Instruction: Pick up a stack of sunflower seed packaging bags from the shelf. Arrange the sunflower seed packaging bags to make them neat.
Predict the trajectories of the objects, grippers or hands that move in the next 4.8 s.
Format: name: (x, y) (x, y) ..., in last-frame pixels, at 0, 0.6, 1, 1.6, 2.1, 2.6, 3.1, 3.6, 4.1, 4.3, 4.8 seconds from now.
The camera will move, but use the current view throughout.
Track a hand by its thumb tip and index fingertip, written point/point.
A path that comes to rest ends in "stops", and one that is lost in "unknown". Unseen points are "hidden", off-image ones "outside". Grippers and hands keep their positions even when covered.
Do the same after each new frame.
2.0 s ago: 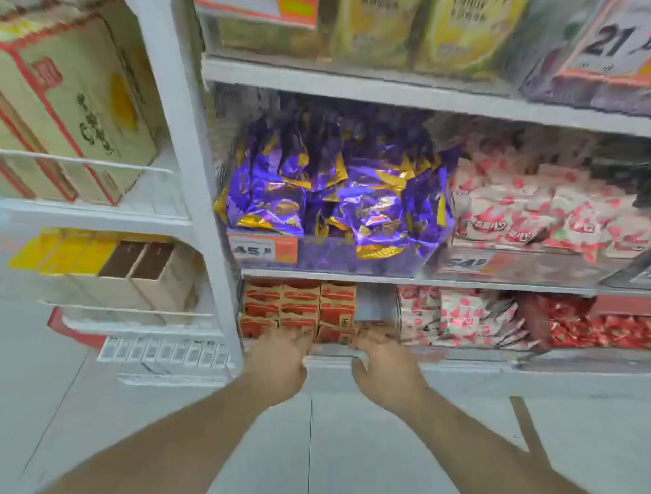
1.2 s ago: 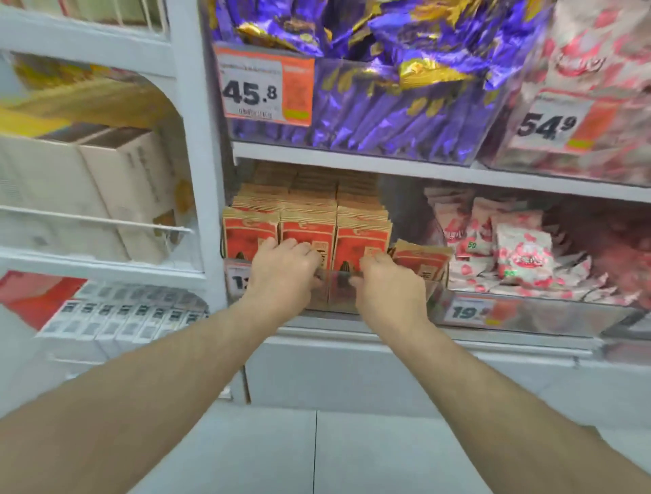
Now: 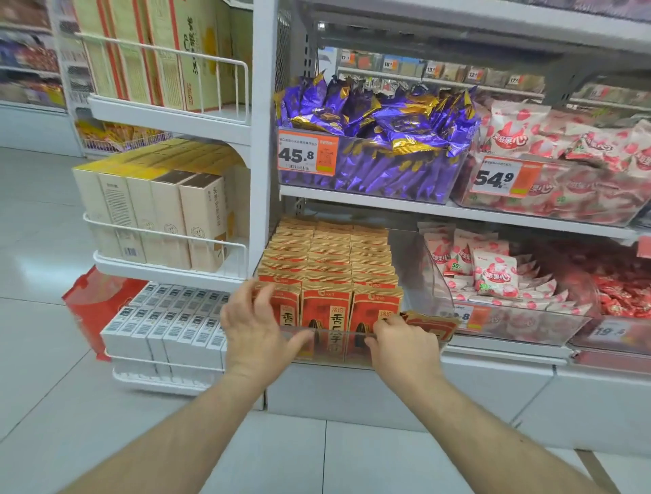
stack of red and tan sunflower seed bags: hidden hidden hidden (287, 230) (292, 222) (374, 259) (394, 333) (413, 332) (410, 310) (411, 306) (421, 320)
left hand: (312, 338)/(267, 283) (272, 255)/(254, 243) (279, 259)/(272, 246) (282, 263)/(272, 247) (279, 263)/(270, 248) (366, 277)/(352, 236) (387, 358)/(389, 334) (394, 353)/(401, 338) (390, 324)/(402, 311) (393, 318)/(402, 303) (441, 350)/(405, 328)
right hand: (367, 328)/(376, 324) (342, 270)/(347, 244) (286, 217)/(305, 219) (280, 219)/(300, 221) (301, 244)/(313, 227) (411, 218)/(403, 209) (433, 270)/(428, 291) (448, 293)/(433, 306) (436, 314)/(431, 300) (422, 340)/(435, 289) (410, 370)/(433, 307)

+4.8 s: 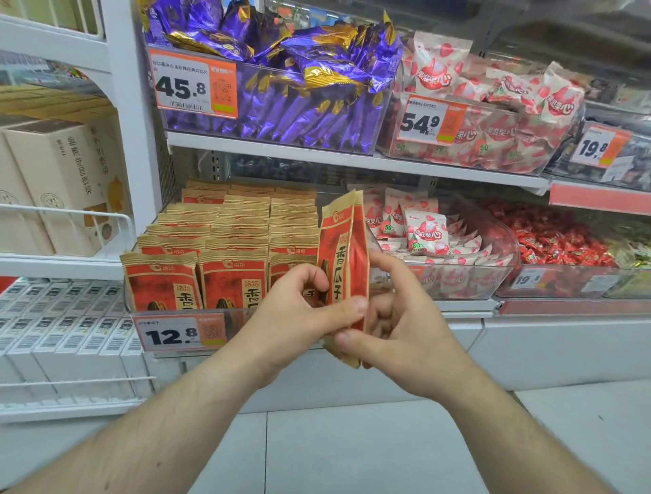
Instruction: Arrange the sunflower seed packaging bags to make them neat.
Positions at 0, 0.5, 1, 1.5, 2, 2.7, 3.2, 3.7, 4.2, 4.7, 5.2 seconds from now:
stack of red and tan sunflower seed bags: (344, 277) (351, 309) (356, 319) (348, 315) (344, 306) (337, 294) (341, 285) (352, 291) (357, 315) (342, 280) (331, 270)
left hand: (369, 310)/(329, 291) (360, 351)/(329, 314) (365, 329)/(333, 317) (353, 311)/(339, 311) (351, 305)/(338, 307) (334, 292)/(335, 293) (333, 279)/(327, 284) (330, 294)/(332, 293) (339, 310)/(339, 310) (319, 279)/(322, 280) (306, 268)/(316, 272)
right hand: (333, 341)/(356, 257) (376, 263)/(359, 278) (376, 265)/(361, 283) (363, 291)/(350, 278) (355, 311)/(346, 272) (342, 338)/(335, 262) (324, 331)/(349, 251) (374, 262)/(390, 242) (402, 258)/(379, 277) (372, 270)/(353, 285) (352, 291)/(349, 288)

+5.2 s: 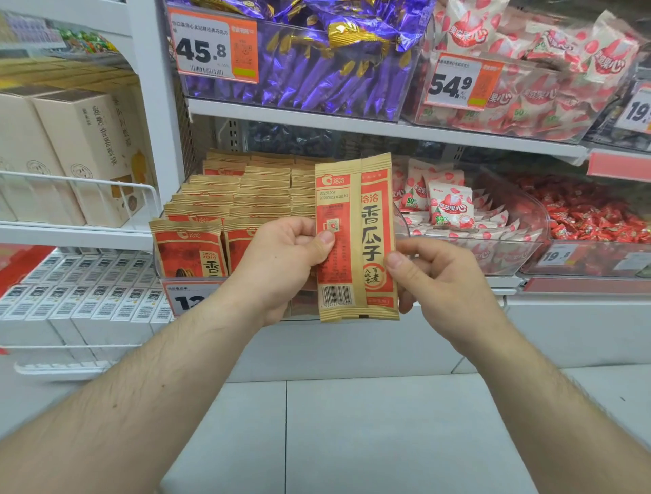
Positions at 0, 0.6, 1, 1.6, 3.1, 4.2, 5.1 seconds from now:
stack of red and tan sunflower seed bags: (356, 237) (351, 255) (365, 302) (360, 294) (356, 241) (373, 268) (342, 283)
left hand: (330, 235)/(341, 239) (361, 237)/(340, 227) (387, 295)/(367, 268) (368, 250)/(363, 251) (325, 205)/(326, 216) (352, 263)/(355, 271) (326, 254)/(328, 236)
right hand: (378, 258)/(374, 254) (349, 325)/(344, 245) (390, 261)/(377, 242) (374, 273)/(365, 245) (337, 323)/(368, 209) (393, 246)/(395, 253) (376, 257)/(368, 270)

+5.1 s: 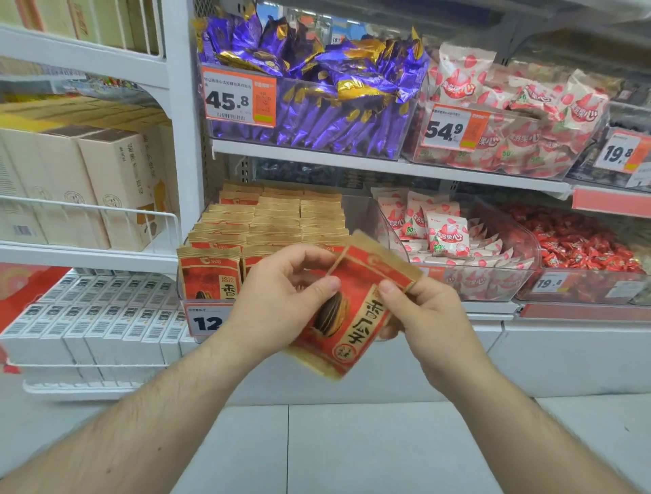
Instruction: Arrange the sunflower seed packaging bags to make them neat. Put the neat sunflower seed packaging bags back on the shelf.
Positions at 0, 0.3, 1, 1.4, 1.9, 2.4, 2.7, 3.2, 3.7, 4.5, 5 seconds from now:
stack of red and tan sunflower seed bags: (349, 306) (361, 196) (305, 149) (331, 160) (355, 205) (319, 234) (319, 230) (328, 143) (235, 183) (236, 199) (237, 196)
left hand: (335, 279)/(338, 264) (245, 203)/(242, 191) (255, 198)/(259, 185) (263, 190)/(259, 174) (271, 193)/(255, 183) (266, 202)/(246, 193) (256, 212)/(243, 199) (240, 211)/(246, 199) (240, 215)/(247, 197) (242, 217)/(246, 196) (253, 213)/(244, 197)
right hand: (379, 282)/(372, 294) (397, 199)/(381, 201) (325, 152)/(314, 152) (350, 166)/(339, 169) (379, 206)/(365, 203) (346, 238)/(333, 233) (348, 234)/(333, 227) (347, 157)/(332, 147) (251, 175)/(242, 172) (246, 184)/(249, 190) (237, 190)/(235, 187)

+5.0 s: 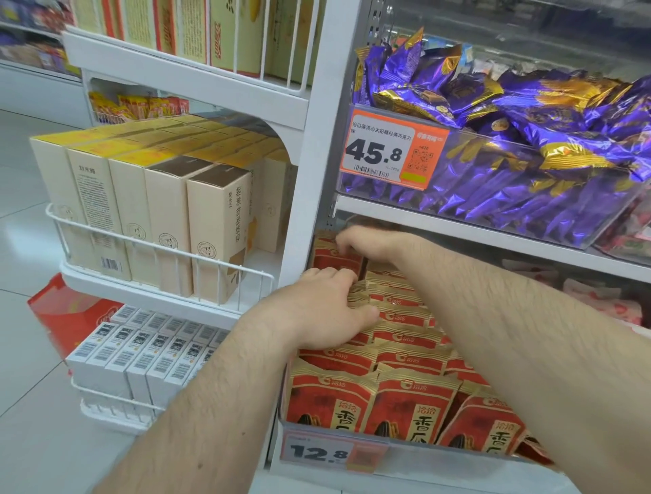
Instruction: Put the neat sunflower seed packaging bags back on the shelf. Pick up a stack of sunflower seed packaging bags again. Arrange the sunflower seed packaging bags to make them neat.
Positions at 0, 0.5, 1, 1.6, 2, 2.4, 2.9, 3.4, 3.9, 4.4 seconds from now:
stack of red and tan sunflower seed bags: hidden (346, 257) (571, 332) outside outside (596, 488) (604, 488) outside outside outside
left hand: (379, 303)/(359, 267) (382, 310)/(358, 273) (381, 301)/(351, 278) outside outside outside/(573, 491) outside/(561, 463) outside outside outside
right hand: (346, 251)/(349, 252) (369, 254)/(352, 253) outside outside outside/(641, 481) outside/(618, 492) outside outside outside outside

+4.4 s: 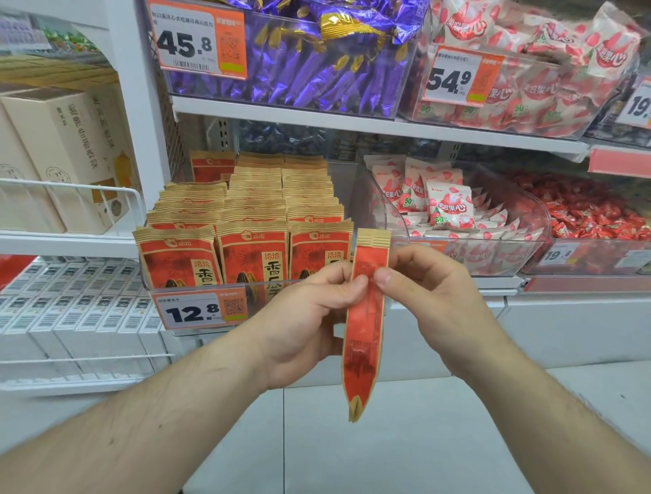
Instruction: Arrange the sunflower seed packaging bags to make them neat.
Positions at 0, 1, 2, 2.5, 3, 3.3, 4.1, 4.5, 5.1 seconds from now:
stack of red and tan sunflower seed bags: (364, 323) (343, 293) (356, 268) (368, 298) (376, 307) (374, 299) (357, 266) (350, 261) (342, 274)
left hand: (372, 283)/(376, 289) (344, 252)/(359, 245) (333, 245)/(333, 258) (338, 307)/(336, 284) (350, 315)/(348, 287) (348, 325)/(353, 291) (334, 283)/(344, 260) (328, 273)/(340, 259) (371, 286)/(329, 279)
right hand: (376, 276)/(370, 272) (351, 374)/(344, 247) (334, 350)/(357, 229) (404, 251)/(394, 254) (422, 247)/(399, 268) (421, 246)/(400, 268) (383, 287)/(380, 271) (366, 330)/(366, 257) (347, 352)/(344, 278)

